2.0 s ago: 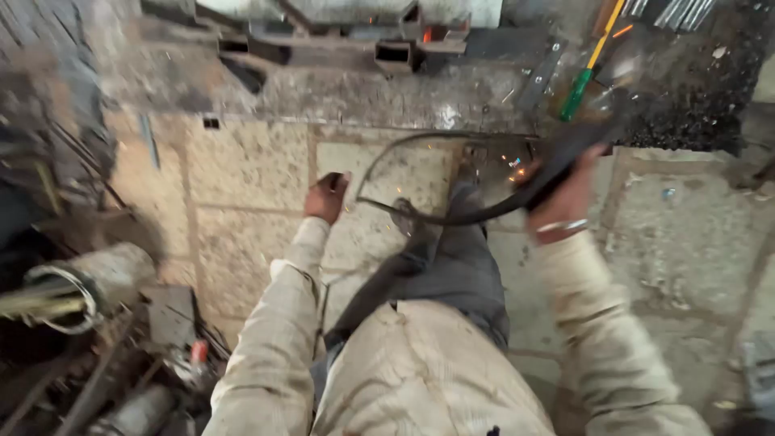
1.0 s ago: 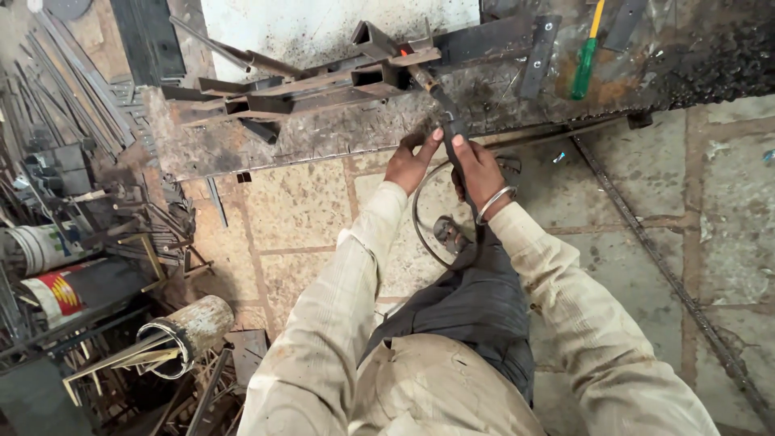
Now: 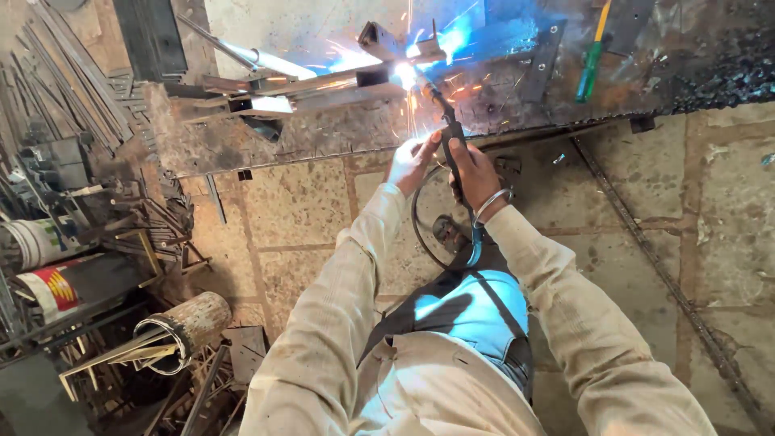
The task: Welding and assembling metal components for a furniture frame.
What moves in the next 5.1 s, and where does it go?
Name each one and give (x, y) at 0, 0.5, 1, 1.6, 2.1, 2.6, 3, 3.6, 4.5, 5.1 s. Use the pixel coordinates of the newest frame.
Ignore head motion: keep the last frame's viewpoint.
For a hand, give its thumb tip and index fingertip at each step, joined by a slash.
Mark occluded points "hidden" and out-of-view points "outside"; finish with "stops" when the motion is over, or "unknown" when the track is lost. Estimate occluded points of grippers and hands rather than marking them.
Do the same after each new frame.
black MIG welding torch: (452, 127) (458, 128) (459, 128) (467, 129) (468, 130) (467, 132) (494, 154) (483, 220) (236, 82) (154, 119)
left hand: (437, 137)/(434, 147) (443, 136)/(436, 149) (445, 139)/(435, 144) (453, 135)/(438, 136) (456, 138)/(443, 140) (454, 143)/(446, 150) (455, 168)/(455, 164) (422, 268)/(422, 232) (298, 167)/(311, 162) (250, 175)/(265, 174)
right hand: (456, 141)/(450, 162) (462, 142)/(456, 164) (464, 142)/(457, 164) (472, 143)/(462, 165) (477, 146)/(465, 169) (468, 149)/(463, 171) (503, 160)/(494, 169) (533, 189)/(492, 194) outside outside

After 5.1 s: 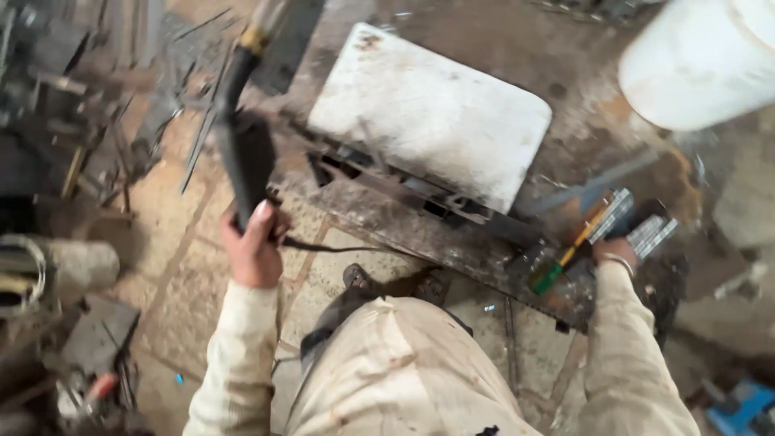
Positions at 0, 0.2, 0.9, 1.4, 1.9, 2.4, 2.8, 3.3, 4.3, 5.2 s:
black MIG welding torch: (237, 127) (235, 117) (280, 80) (399, 59) outside stops
shiny tapered steel rod: hidden hidden (566, 335) (453, 289) (436, 252) (396, 89) outside outside (586, 73) (519, 81)
short dark steel channel piece: (320, 171) (320, 171) (320, 171) (320, 171) (320, 171) (320, 171) (320, 171) (454, 83) (321, 134) (469, 16)
left hand: (266, 206)/(269, 205) (268, 192)/(277, 195) (306, 111)/(309, 129) (396, 71)/(388, 85) (454, 167)/(450, 175) (401, 64)/(397, 81) outside outside (573, 73)/(580, 78) (512, 81)/(519, 79)
right hand: (597, 235)/(613, 248) (603, 251)/(621, 266) (551, 336)/(537, 339) (438, 300)/(429, 302) (421, 255)/(415, 256) (382, 173)/(389, 171) (392, 143)/(401, 147) (447, 129)/(466, 126) (319, 144)/(322, 155) (460, 17)/(479, 43)

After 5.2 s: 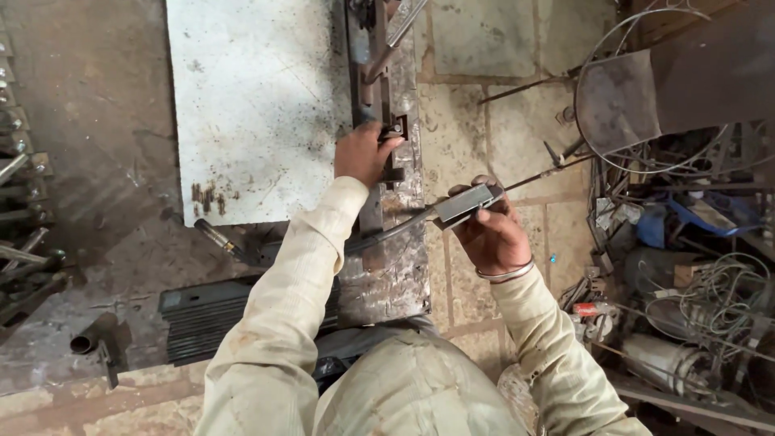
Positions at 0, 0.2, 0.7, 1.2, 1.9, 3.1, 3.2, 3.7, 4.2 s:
short dark steel channel piece: (466, 203) (460, 200) (441, 137) (408, 109) (401, 117) (413, 116) (412, 114) (416, 112) (397, 111)
left hand: (403, 138)/(379, 135) (403, 135)/(382, 131) (387, 137)/(380, 125) (394, 136)/(379, 116) (394, 136)/(380, 125) (376, 168)/(371, 139) (375, 163)/(368, 133) (385, 140)/(380, 125) (376, 133)/(380, 130)
right hand: (484, 211)/(479, 179) (472, 217)/(476, 181) (446, 131)/(457, 120) (406, 100)/(424, 97) (397, 177)/(416, 158) (431, 264)/(441, 241) (443, 270)/(450, 250) (432, 277)/(437, 257) (405, 120)/(422, 82)

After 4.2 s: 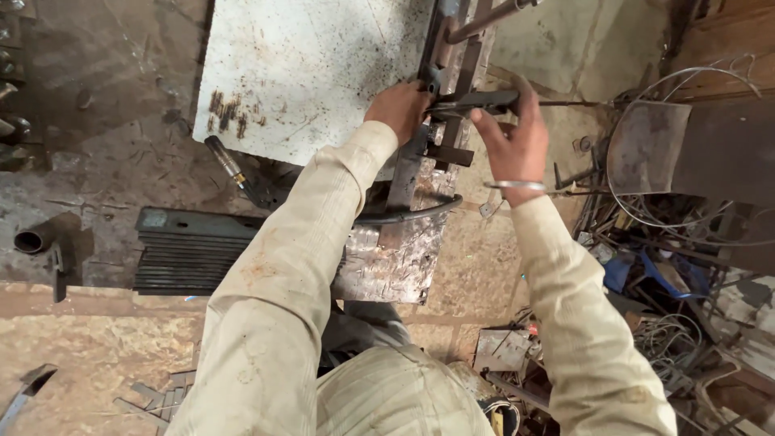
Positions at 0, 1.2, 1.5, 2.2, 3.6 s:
shiny tapered steel rod: (446, 107) (418, 61) (420, 56) (428, 68) (463, 103)
short dark steel channel piece: (482, 102) (472, 276) (473, 280) (474, 274) (508, 104)
left hand: (420, 107)/(425, 105) (418, 106)/(404, 86) (426, 105)/(403, 82) (425, 92)/(420, 103) (460, 113)/(464, 94)
right hand: (476, 111)/(513, 75) (487, 272)/(486, 258) (487, 276)/(487, 263) (485, 269)/(487, 256) (522, 100)/(533, 88)

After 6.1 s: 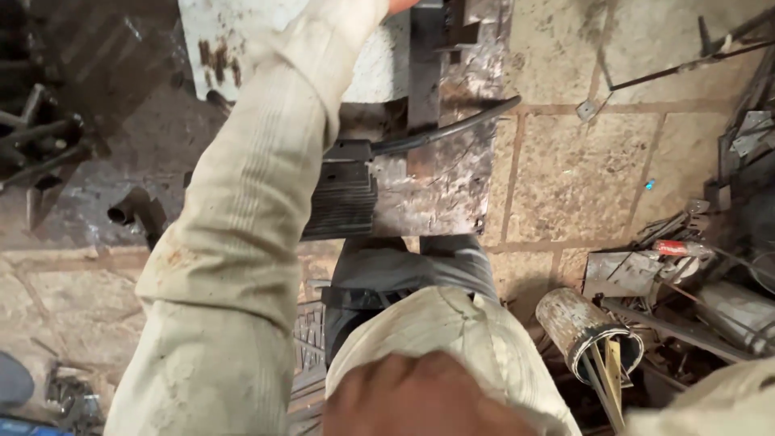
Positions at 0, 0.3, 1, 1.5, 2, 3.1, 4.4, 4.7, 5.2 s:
black MIG welding torch: (339, 150) (358, 143) (401, 209) (545, 167) (493, 129) (492, 114) (524, 165) (543, 179) (502, 178)
shiny tapered steel rod: hidden hidden outside outside outside outside outside outside (473, 88)
short dark steel channel piece: hidden outside outside outside outside outside outside outside (515, 82)
right hand: (339, 417)/(341, 374) (386, 169)/(383, 132) (450, 238)/(450, 185) (519, 194)/(531, 176) (497, 135)/(493, 143) (497, 117)/(490, 132) (527, 189)/(516, 179) (547, 213)/(538, 198) (509, 227)/(507, 201)

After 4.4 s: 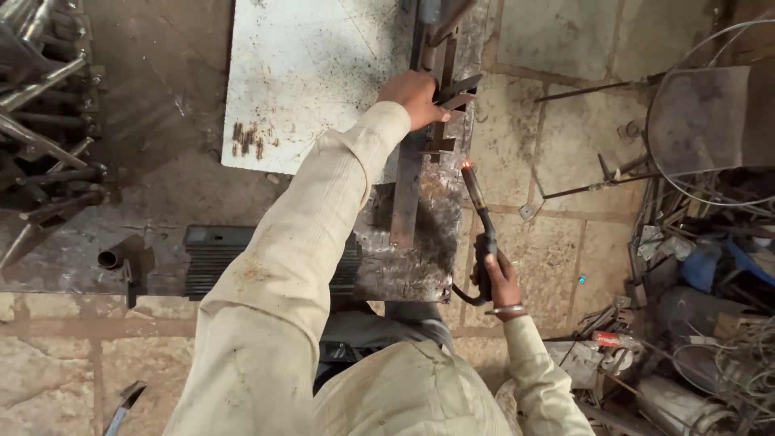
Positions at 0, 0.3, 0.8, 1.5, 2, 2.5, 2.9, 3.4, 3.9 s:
black MIG welding torch: (487, 237) (505, 253) (469, 262) (368, 242) (375, 223) (379, 221) (382, 221) (382, 222) (377, 226)
shiny tapered steel rod: (448, 102) (433, 100) (440, 172) stops
short dark steel channel piece: (460, 87) (449, 92) (471, 168) stops
left hand: (448, 119)/(426, 105) (436, 116)/(417, 113) (416, 266)/(404, 261) (370, 240)/(366, 265) (379, 222)/(357, 249) (384, 220)/(360, 246) (386, 220)/(361, 247) (385, 221)/(366, 244) (382, 228)/(355, 255)
right hand: (489, 254)/(480, 247) (507, 274)/(499, 263) (476, 287)/(474, 265) (365, 296)/(381, 260) (361, 269)/(384, 247) (365, 263)/(387, 247) (369, 262)/(388, 250) (367, 262)/(385, 250) (367, 271)/(391, 249)

